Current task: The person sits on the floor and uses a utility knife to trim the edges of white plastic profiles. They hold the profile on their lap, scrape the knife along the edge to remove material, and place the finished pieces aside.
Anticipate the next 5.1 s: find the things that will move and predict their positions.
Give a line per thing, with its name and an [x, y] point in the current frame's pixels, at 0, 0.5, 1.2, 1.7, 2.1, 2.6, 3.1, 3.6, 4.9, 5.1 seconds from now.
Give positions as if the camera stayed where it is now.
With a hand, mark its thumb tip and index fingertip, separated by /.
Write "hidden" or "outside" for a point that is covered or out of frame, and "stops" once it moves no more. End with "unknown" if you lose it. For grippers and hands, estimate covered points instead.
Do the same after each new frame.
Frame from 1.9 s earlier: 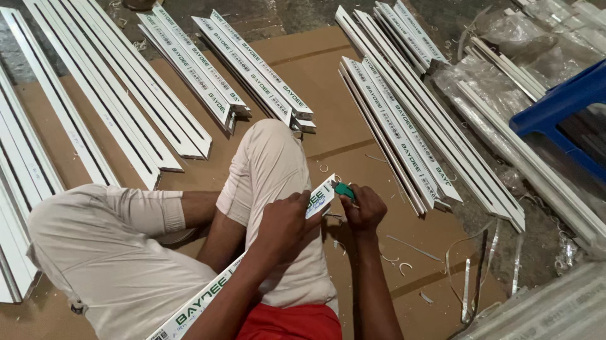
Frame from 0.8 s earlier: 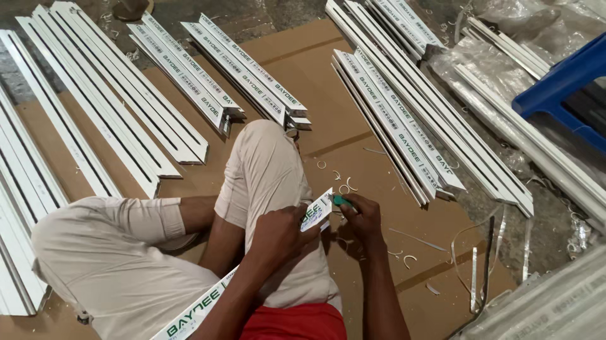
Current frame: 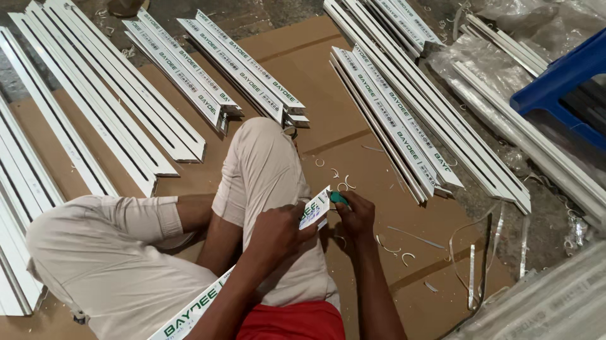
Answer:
white BAYDEE plastic profile: [237, 269] [230, 276] [230, 271] [229, 270] [229, 271] [226, 274] [231, 270] [225, 272] stops
green utility knife: [341, 199] [445, 164] [335, 198] [333, 197] [331, 197] [351, 165] [343, 200] [332, 202] [326, 193] [326, 194]
left hand: [316, 227]/[304, 210] [318, 250]/[305, 230] [310, 227]/[291, 214] [308, 225]/[294, 208] [309, 224]/[293, 209] [309, 240]/[296, 223] [305, 220]/[293, 209] [303, 222]/[290, 207] stops
right hand: [335, 201]/[339, 192] [446, 169]/[437, 172] [329, 199]/[334, 200] [326, 200]/[328, 195] [324, 199]/[329, 197] [351, 172]/[357, 178] [337, 207]/[340, 201] [326, 204]/[329, 201] [321, 197]/[325, 196] [320, 197]/[325, 196]

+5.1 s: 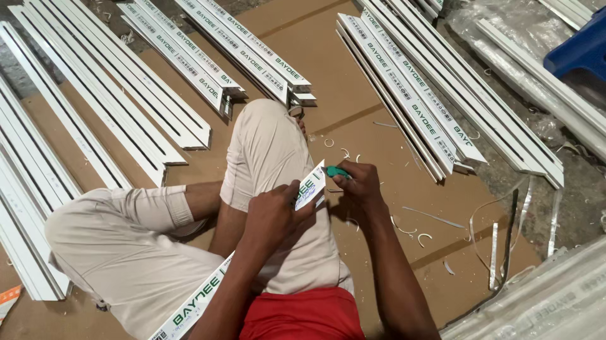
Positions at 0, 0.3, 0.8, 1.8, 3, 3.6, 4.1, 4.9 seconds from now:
white BAYDEE plastic profile: [237, 253] [237, 254] [237, 264] [241, 254] [240, 255] [244, 258] [250, 255] [249, 258]
green utility knife: [339, 173] [337, 172] [404, 122] [342, 175] [338, 165] [514, 77] [353, 186] [353, 182]
left hand: [314, 205]/[298, 190] [311, 204]/[297, 192] [320, 222]/[308, 205] [316, 204]/[301, 191] [312, 198]/[296, 186] [329, 221]/[314, 204] [325, 212]/[307, 193] [325, 214]/[307, 195]
right hand: [332, 176]/[338, 175] [326, 173]/[338, 171] [404, 120]/[403, 126] [335, 180]/[331, 176] [327, 168]/[341, 166] [520, 100]/[493, 119] [347, 190]/[353, 193] [345, 188]/[357, 184]

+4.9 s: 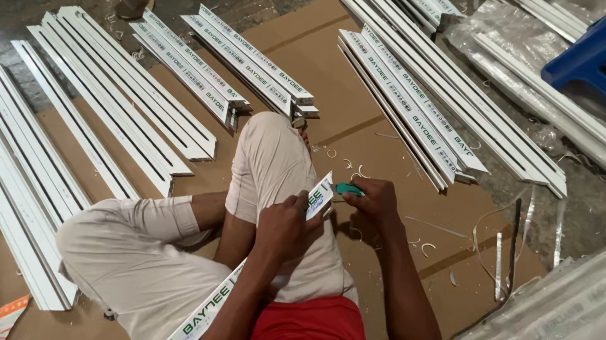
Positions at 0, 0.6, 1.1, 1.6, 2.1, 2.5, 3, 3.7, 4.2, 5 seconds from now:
white BAYDEE plastic profile: [247, 263] [246, 263] [247, 264] [251, 259] [251, 266] [251, 254] [248, 256] [248, 259] [252, 259] [258, 252]
green utility knife: [350, 190] [349, 188] [349, 187] [348, 182] [515, 76] [383, 183] [352, 186] [365, 187] [341, 185] [356, 219]
left hand: [322, 220]/[305, 202] [321, 221]/[305, 203] [320, 220]/[304, 199] [322, 219]/[308, 200] [333, 239]/[321, 217] [319, 211]/[302, 191] [316, 211]/[302, 194] [312, 215]/[299, 187] [317, 214]/[305, 186] [237, 271]/[231, 280]
right hand: [342, 195]/[354, 192] [340, 194]/[355, 191] [339, 192]/[359, 188] [337, 186]/[355, 180] [515, 97]/[504, 120] [381, 182]/[382, 187] [344, 190]/[353, 191] [367, 198]/[371, 173] [344, 198]/[345, 173] [344, 210]/[344, 210]

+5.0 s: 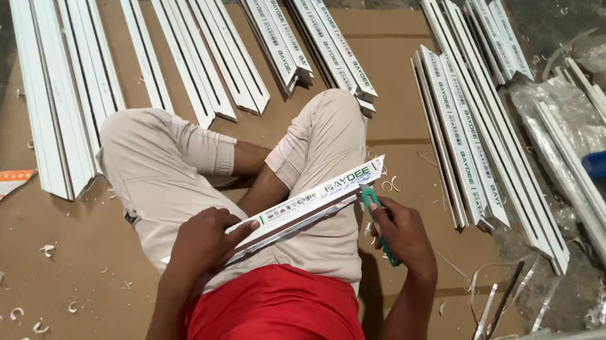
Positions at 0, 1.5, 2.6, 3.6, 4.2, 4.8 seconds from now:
white BAYDEE plastic profile: [276, 215] [292, 218] [318, 242] [293, 205] [293, 190] [291, 192]
green utility knife: [378, 219] [316, 224] [323, 210] [312, 231] [310, 233] [316, 230]
left hand: [253, 225]/[239, 231] [238, 263]/[231, 238] [240, 268]/[237, 243] [237, 235]/[217, 221] [239, 230]/[215, 216] [237, 231]/[215, 215]
right hand: [372, 207]/[367, 207] [319, 228]/[320, 211] [327, 221]/[329, 198] [316, 240]/[316, 227] [311, 244]/[313, 235] [317, 238]/[317, 231]

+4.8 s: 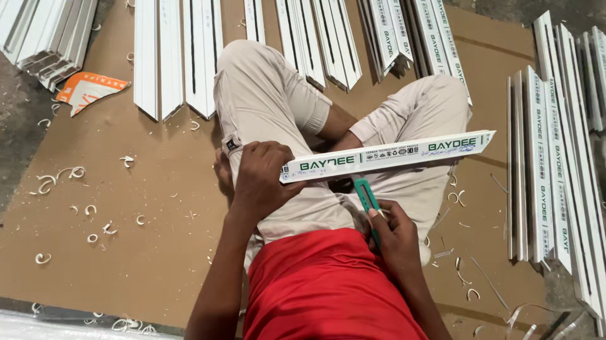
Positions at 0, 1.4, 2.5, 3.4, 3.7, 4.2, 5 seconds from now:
white BAYDEE plastic profile: [371, 159] [372, 156] [372, 155] [372, 155] [374, 155] [380, 155] [386, 156]
green utility knife: [370, 206] [350, 195] [351, 195] [349, 193] [367, 188] stops
left hand: [302, 182]/[290, 160] [307, 182]/[293, 159] [306, 183]/[293, 159] [307, 184]/[294, 160] [316, 182]/[299, 156] [323, 171]/[318, 168] [319, 167]/[315, 161]
right hand: [371, 213]/[369, 207] [351, 205]/[354, 198] [352, 205]/[356, 199] [349, 201]/[351, 195] [367, 194]/[366, 187] stops

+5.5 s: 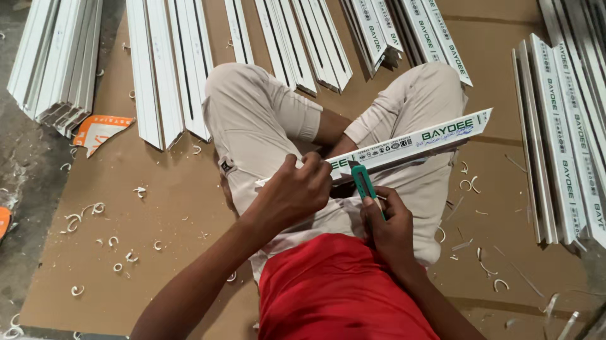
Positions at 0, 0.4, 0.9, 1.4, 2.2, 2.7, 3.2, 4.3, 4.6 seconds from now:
green utility knife: [366, 190] [368, 191] [364, 210] [359, 205] [356, 201] [370, 197] [370, 198] [374, 202] [376, 201]
left hand: [316, 186]/[310, 179] [319, 178]/[311, 172] [278, 153]/[275, 149] [324, 194]/[309, 165] [322, 191]/[307, 169] [335, 183]/[327, 174] [329, 182]/[327, 176] [343, 186]/[326, 162] [340, 186]/[324, 162]
right hand: [367, 200]/[367, 195] [368, 200]/[367, 195] [365, 218]/[368, 201] [360, 213]/[362, 190] [357, 210]/[359, 186] [370, 210]/[375, 183] [371, 208]/[375, 184] [374, 212]/[379, 187] [376, 211]/[381, 188]

